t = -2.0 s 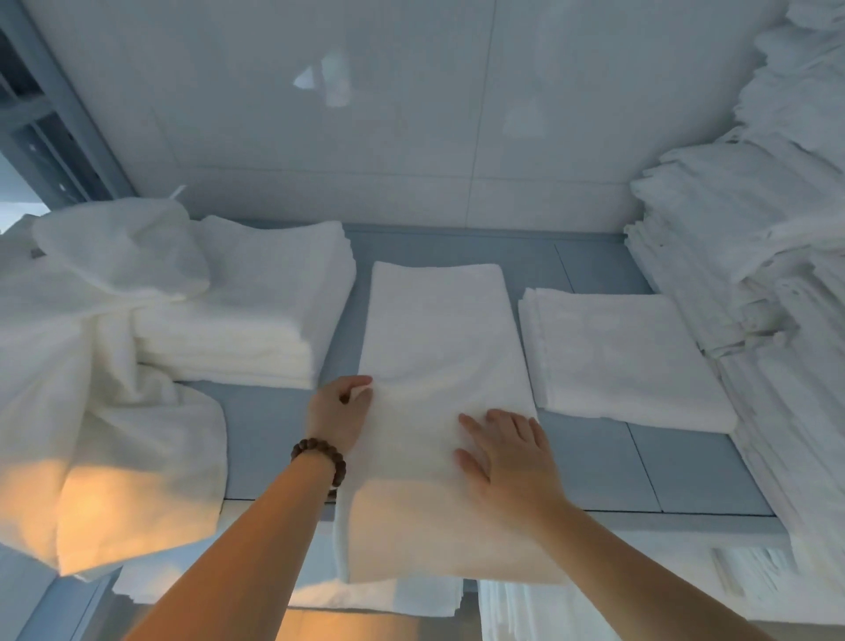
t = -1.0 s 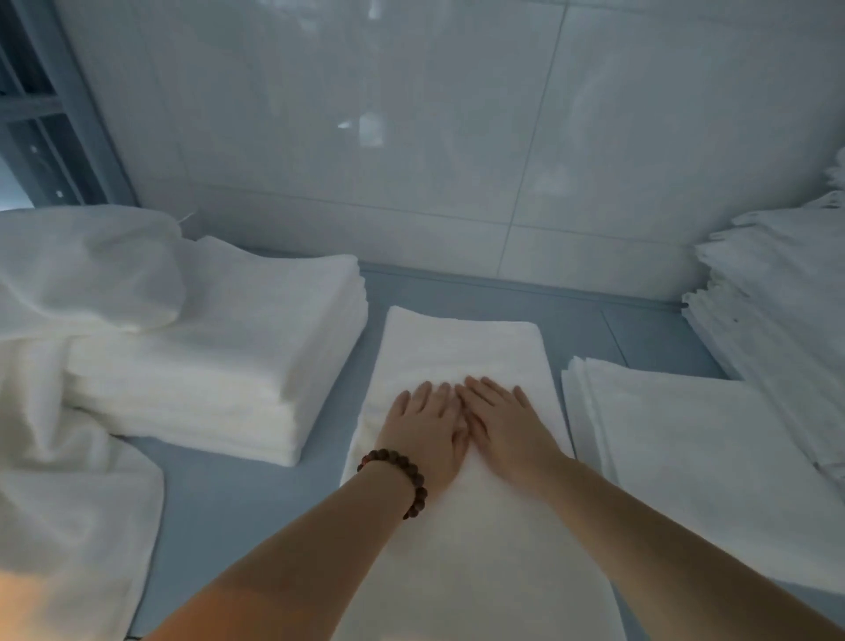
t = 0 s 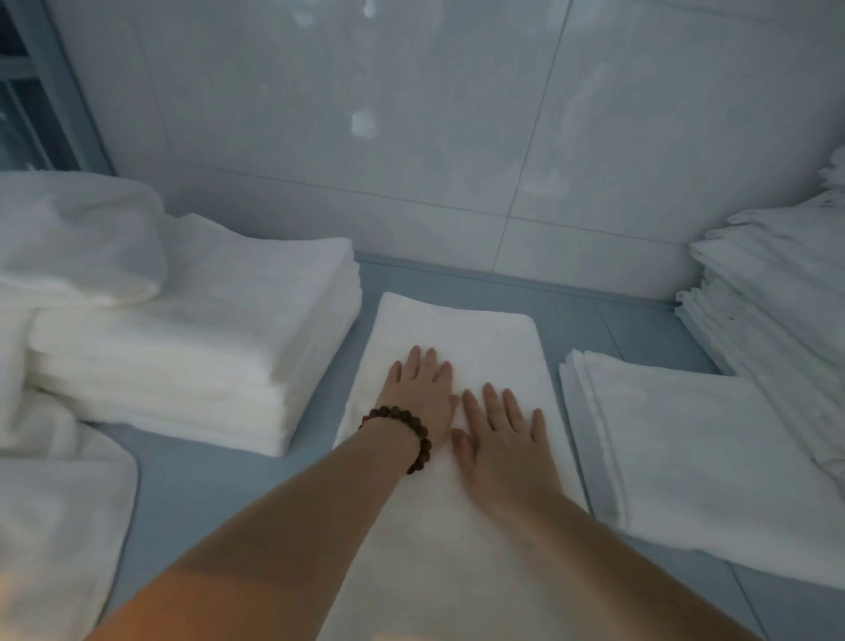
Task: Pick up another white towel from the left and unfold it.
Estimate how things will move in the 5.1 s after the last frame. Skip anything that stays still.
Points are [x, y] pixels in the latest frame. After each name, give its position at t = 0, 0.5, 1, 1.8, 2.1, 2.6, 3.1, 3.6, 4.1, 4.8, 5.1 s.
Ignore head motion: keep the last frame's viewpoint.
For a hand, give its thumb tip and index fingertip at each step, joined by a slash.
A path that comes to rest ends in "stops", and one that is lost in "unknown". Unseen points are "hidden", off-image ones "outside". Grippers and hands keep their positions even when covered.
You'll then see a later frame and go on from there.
white towel: [456, 456] [456, 456] [456, 456] [456, 456] [456, 456] [456, 456] [500, 560] hidden hidden hidden outside
left hand: [446, 386]/[444, 353] [419, 567]/[409, 489] [447, 528]/[441, 458] outside/[438, 552] outside/[441, 588] outside/[425, 626] outside outside unknown
right hand: [461, 423]/[469, 382] [495, 572]/[502, 499] [461, 524]/[470, 464] outside/[541, 564] outside/[495, 601] outside outside outside unknown

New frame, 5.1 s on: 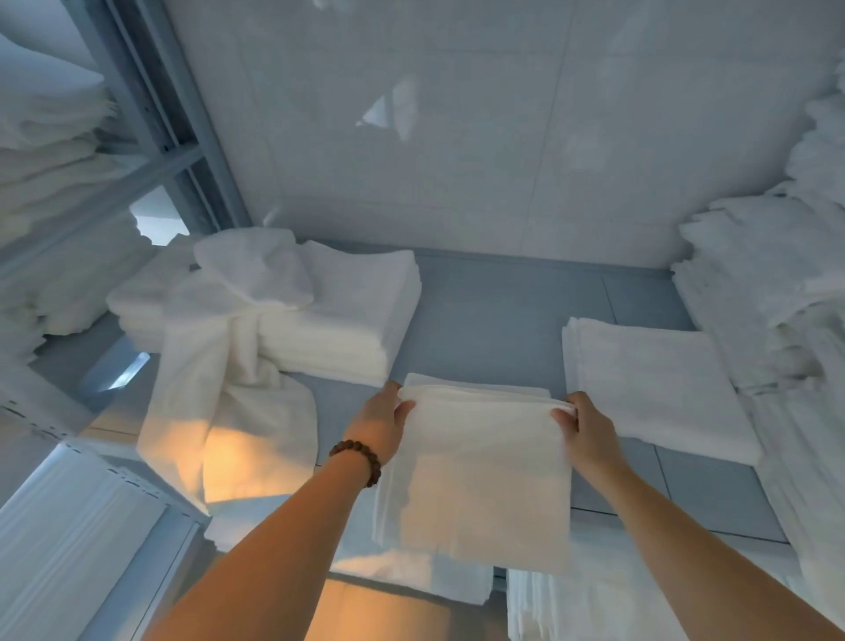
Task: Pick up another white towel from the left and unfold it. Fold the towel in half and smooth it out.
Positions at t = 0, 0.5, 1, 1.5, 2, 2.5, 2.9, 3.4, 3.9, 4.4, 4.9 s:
white towel: [478, 469] [472, 443] [468, 426] [468, 426] [468, 426] [468, 426] [468, 426] [468, 426] [486, 420] [478, 427] [530, 385]
left hand: [409, 397]/[400, 393] [413, 374]/[404, 369] [474, 410]/[473, 383] [456, 408]/[451, 374] [471, 441]/[470, 408] [466, 440]/[466, 403] [440, 435]/[443, 404] [431, 432]/[439, 419] [429, 418]/[439, 419] [429, 422]/[440, 421] [480, 369]/[490, 365]
right hand: [557, 410]/[563, 412] [545, 386]/[550, 388] [481, 413]/[482, 383] [509, 417]/[527, 390] [485, 437]/[494, 405] [479, 435]/[485, 401] [498, 442]/[517, 407] [520, 444]/[518, 415] [533, 432]/[528, 405] [543, 444]/[523, 425] [605, 408]/[590, 383]

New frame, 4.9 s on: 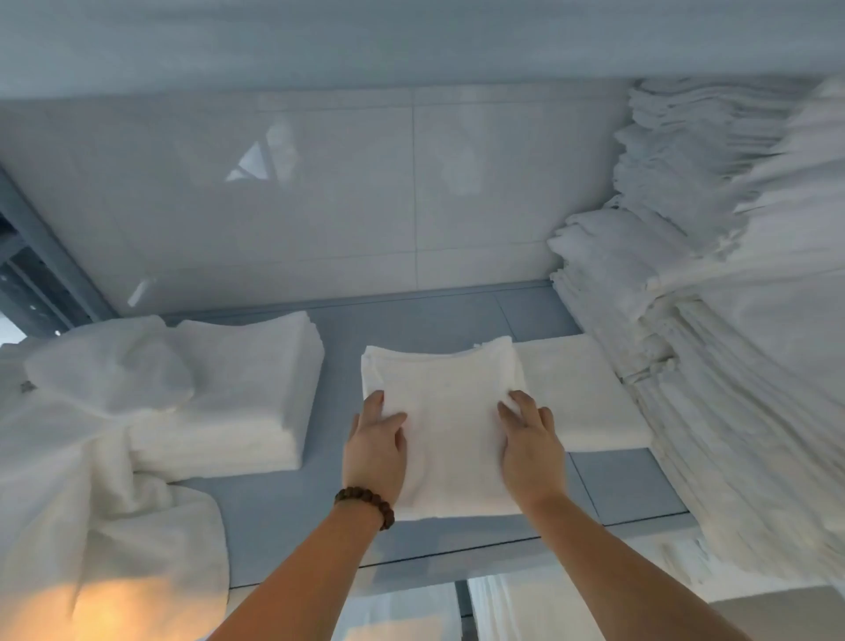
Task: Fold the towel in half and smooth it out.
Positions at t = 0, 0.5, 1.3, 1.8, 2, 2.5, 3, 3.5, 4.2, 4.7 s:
white towel: [446, 431] [554, 375] stops
white towel: [92, 476] [92, 476] [92, 476] [92, 476] [92, 476] [92, 476] [92, 476] [92, 476] [82, 480] [48, 500]
left hand: [394, 428]/[405, 418] [515, 363]/[519, 357] [546, 401]/[519, 375] [518, 423]/[489, 401] [468, 443]/[439, 422] [213, 625]/[186, 591] outside [24, 563]/[4, 543] [36, 505]/[35, 497] outside/[11, 439]
right hand: [519, 436]/[501, 413] [625, 374]/[607, 350] [586, 391]/[590, 367] [568, 407]/[569, 385] [517, 434]/[515, 402] [277, 588]/[283, 531] outside/[134, 611] [127, 530]/[136, 488] [103, 425]/[98, 413] [167, 378]/[164, 383]

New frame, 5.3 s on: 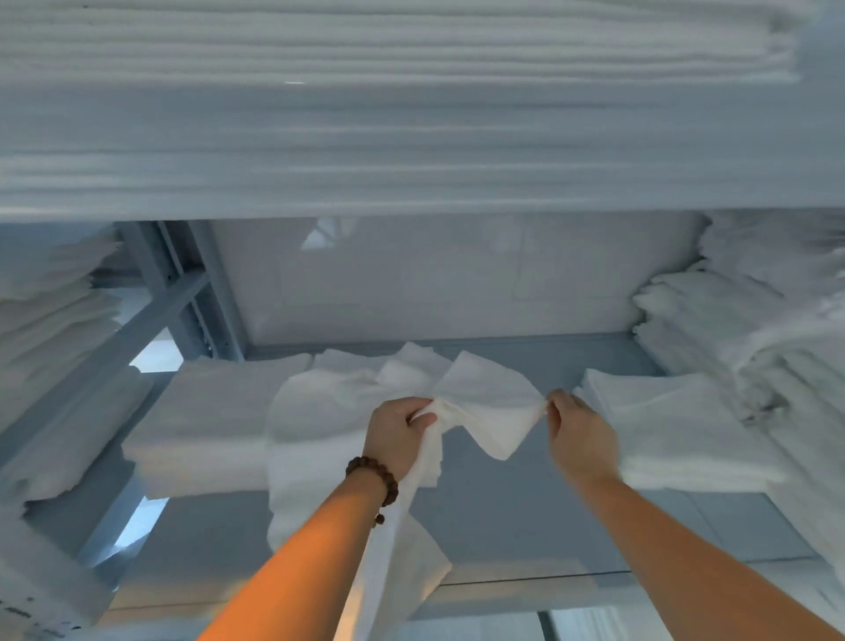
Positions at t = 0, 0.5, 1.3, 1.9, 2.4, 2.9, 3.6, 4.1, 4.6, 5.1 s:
white towel: [389, 456] [532, 489] [522, 510] [525, 510] [531, 496] [547, 482] [543, 499] [540, 505] [535, 499] [554, 486]
left hand: [427, 415]/[440, 406] [599, 423]/[598, 408] [517, 400]/[524, 397] [493, 398]/[491, 384] [601, 427]/[613, 417] [576, 414]/[579, 420] [608, 390]/[608, 405] [573, 441]/[574, 435] [518, 453]/[513, 459] [567, 384]/[569, 393]
right hand: [556, 406]/[556, 409] [696, 456]/[691, 460] [609, 498]/[594, 459] [607, 439]/[599, 435] [615, 397]/[613, 395] [733, 370]/[726, 374] [618, 424]/[614, 421] [639, 393]/[640, 391] [718, 392]/[706, 386] [638, 409]/[650, 406]

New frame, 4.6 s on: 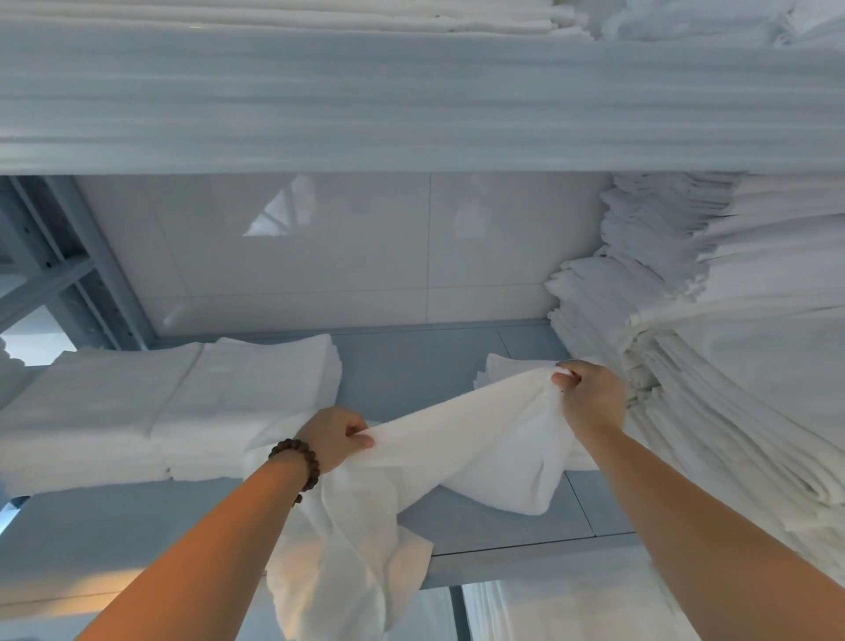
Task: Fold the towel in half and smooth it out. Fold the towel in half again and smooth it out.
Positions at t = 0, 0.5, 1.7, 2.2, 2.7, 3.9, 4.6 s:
white towel: [389, 482] [393, 468] [415, 474] [414, 481] [415, 473] [419, 495] [406, 475]
left hand: [370, 437]/[362, 443] [409, 367]/[411, 375] [393, 405]/[384, 408] [430, 372]/[431, 379] [403, 406]/[395, 405] [418, 386]/[419, 402] [375, 386]/[376, 394]
right hand: [564, 372]/[557, 366] [469, 389]/[477, 387] [553, 370]/[558, 375] [432, 394]/[438, 386] [490, 360]/[503, 361] [433, 386]/[432, 383] [403, 418]/[411, 411]

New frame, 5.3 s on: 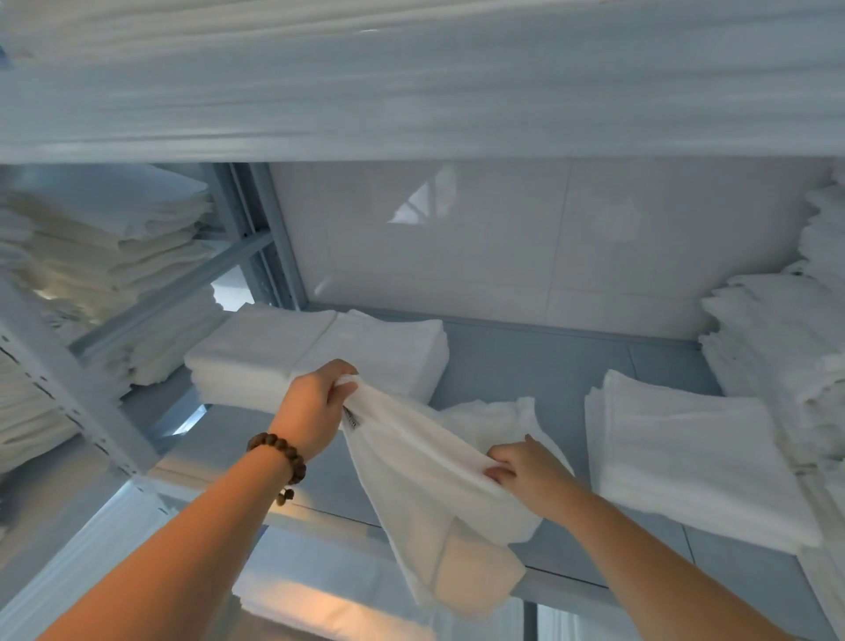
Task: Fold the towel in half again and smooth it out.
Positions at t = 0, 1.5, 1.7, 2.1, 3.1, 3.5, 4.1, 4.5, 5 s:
white towel: [442, 482] outside outside [253, 625] [320, 619] [355, 627] outside outside outside
left hand: [345, 382]/[355, 376] [66, 422]/[82, 413] [57, 420]/[77, 412] [78, 400]/[103, 390] [155, 409]/[166, 409] [198, 443]/[197, 451] [306, 509]/[297, 525] [339, 578]/[350, 568] [310, 574]/[314, 570]
right hand: [485, 467]/[502, 482] outside [575, 629]/[588, 627] [609, 595]/[623, 584] [687, 581]/[691, 586] [713, 569]/[727, 616] [441, 563]/[441, 603] [337, 611]/[307, 609] [378, 627]/[402, 581]

